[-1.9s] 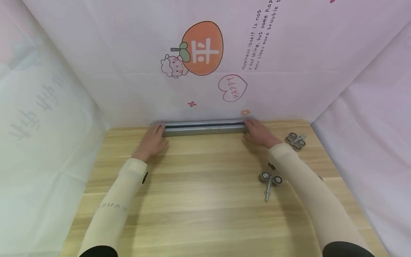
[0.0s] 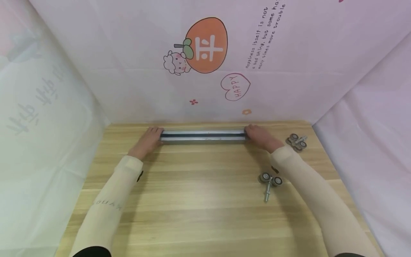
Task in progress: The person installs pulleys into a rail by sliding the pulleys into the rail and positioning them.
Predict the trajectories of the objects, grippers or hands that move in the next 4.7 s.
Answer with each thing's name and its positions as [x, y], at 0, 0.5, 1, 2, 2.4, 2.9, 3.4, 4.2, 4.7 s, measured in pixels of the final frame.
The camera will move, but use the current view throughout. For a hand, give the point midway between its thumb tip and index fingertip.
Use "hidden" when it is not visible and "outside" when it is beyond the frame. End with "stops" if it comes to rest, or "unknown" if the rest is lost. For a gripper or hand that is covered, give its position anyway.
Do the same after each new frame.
silver metal channel rail: [203, 136] [199, 146] [193, 156] [183, 178] [181, 182] stops
left hand: [167, 136] [160, 145] [151, 157] [138, 181] [136, 183] [136, 183] [138, 184] stops
right hand: [251, 135] [249, 141] [245, 151] [238, 175] [237, 181] [237, 182] [244, 176] [276, 183] [271, 193]

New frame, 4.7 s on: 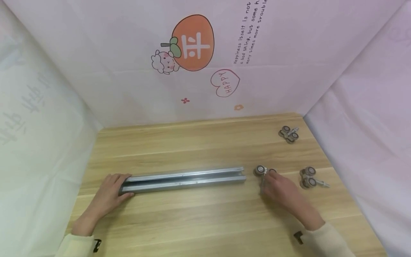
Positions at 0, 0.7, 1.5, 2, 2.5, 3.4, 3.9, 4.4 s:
metal wheeled pulley with bolt: [264, 173] [264, 173] [264, 172] [263, 172] [263, 171] [260, 169] [257, 167] [256, 168]
right hand: [266, 185] [263, 190] [264, 189] [264, 188] [266, 187] [270, 180] [273, 172] [270, 166]

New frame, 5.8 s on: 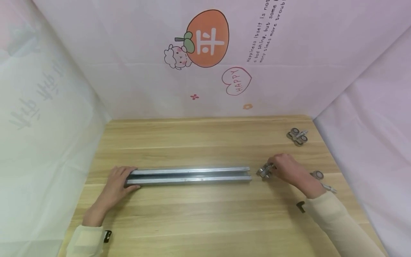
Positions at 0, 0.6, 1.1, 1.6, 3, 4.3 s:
metal wheeled pulley with bolt: [265, 171] [262, 172] [259, 174] [255, 174] [248, 174] [232, 174]
right hand: [274, 169] [271, 172] [268, 174] [264, 174] [253, 175] [238, 176]

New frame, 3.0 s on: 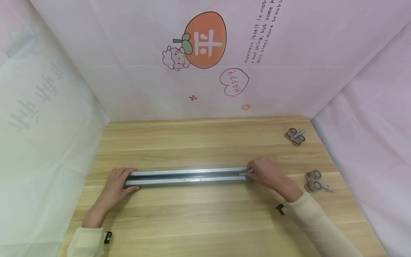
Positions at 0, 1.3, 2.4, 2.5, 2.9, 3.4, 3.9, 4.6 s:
metal wheeled pulley with bolt: [246, 173] [230, 174] [213, 175] [212, 175] [208, 175] [204, 176] [198, 176] [191, 176]
right hand: [251, 174] [236, 175] [221, 176] [220, 176] [216, 175] [211, 175] [206, 177] [197, 177]

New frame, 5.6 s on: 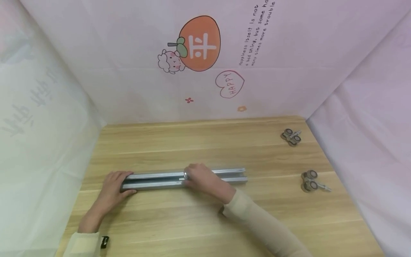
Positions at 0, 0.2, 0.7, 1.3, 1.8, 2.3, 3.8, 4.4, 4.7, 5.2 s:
left hand: [138, 182] [137, 182] [141, 182] [164, 176] [181, 174] [193, 176] [193, 179] [190, 178] [187, 179] [182, 180]
right hand: [189, 181] [191, 181] [207, 177] [224, 176] [230, 177] stops

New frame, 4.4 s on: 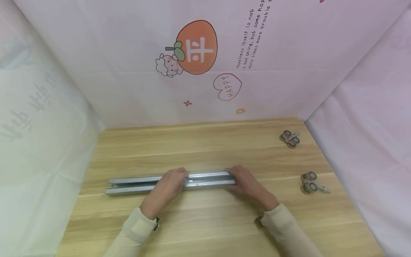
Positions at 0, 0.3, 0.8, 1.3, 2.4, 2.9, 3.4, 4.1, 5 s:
metal wheeled pulley with bolt: [187, 180] [185, 181] [179, 180] [171, 181] [151, 183] [139, 183] [131, 184] [124, 185] [123, 185]
left hand: [189, 181] [186, 181] [181, 183] [173, 184] [155, 184] [142, 185] [135, 185] [128, 186] [126, 185]

